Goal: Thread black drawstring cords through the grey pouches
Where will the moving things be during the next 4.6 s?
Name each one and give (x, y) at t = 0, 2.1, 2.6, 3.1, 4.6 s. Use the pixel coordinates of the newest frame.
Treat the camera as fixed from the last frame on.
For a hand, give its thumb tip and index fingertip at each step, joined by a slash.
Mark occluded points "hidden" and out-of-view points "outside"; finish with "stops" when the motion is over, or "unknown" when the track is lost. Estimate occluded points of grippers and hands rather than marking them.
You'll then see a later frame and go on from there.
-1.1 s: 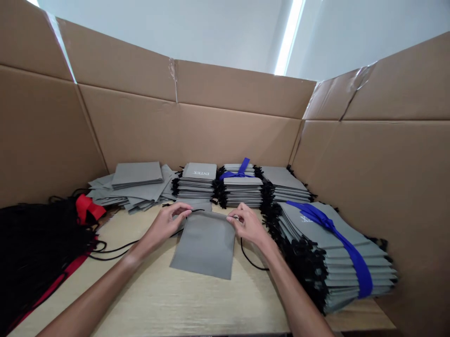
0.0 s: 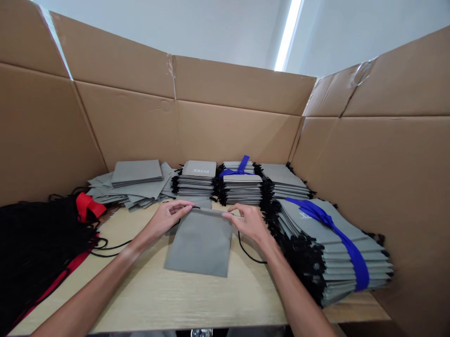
grey INTEX pouch: (200, 243) (133, 200) hidden hidden (161, 269)
black drawstring cord: (245, 253) (140, 193) hidden hidden (215, 225)
left hand: (194, 206)/(194, 207) (184, 178)/(184, 184) unknown
right hand: (224, 213)/(226, 213) (237, 212)/(236, 216) (240, 212)/(238, 215) (241, 212)/(239, 215) (235, 199)/(236, 212)

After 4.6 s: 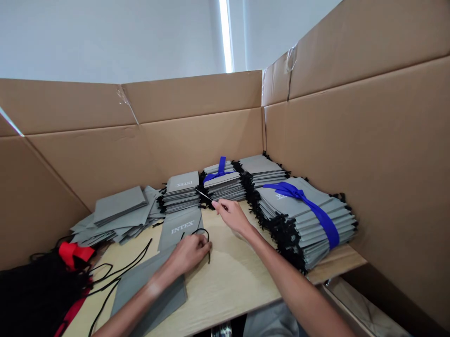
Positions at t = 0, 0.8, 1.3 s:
black drawstring cord: (204, 232) (195, 230) (192, 230)
thin metal threading needle: (205, 196) (204, 208) (197, 218)
left hand: (207, 243)/(203, 254) (198, 220)/(194, 222) (193, 218)/(191, 221)
right hand: (213, 203)/(218, 214) (210, 212)/(209, 217) (204, 220)/(205, 226)

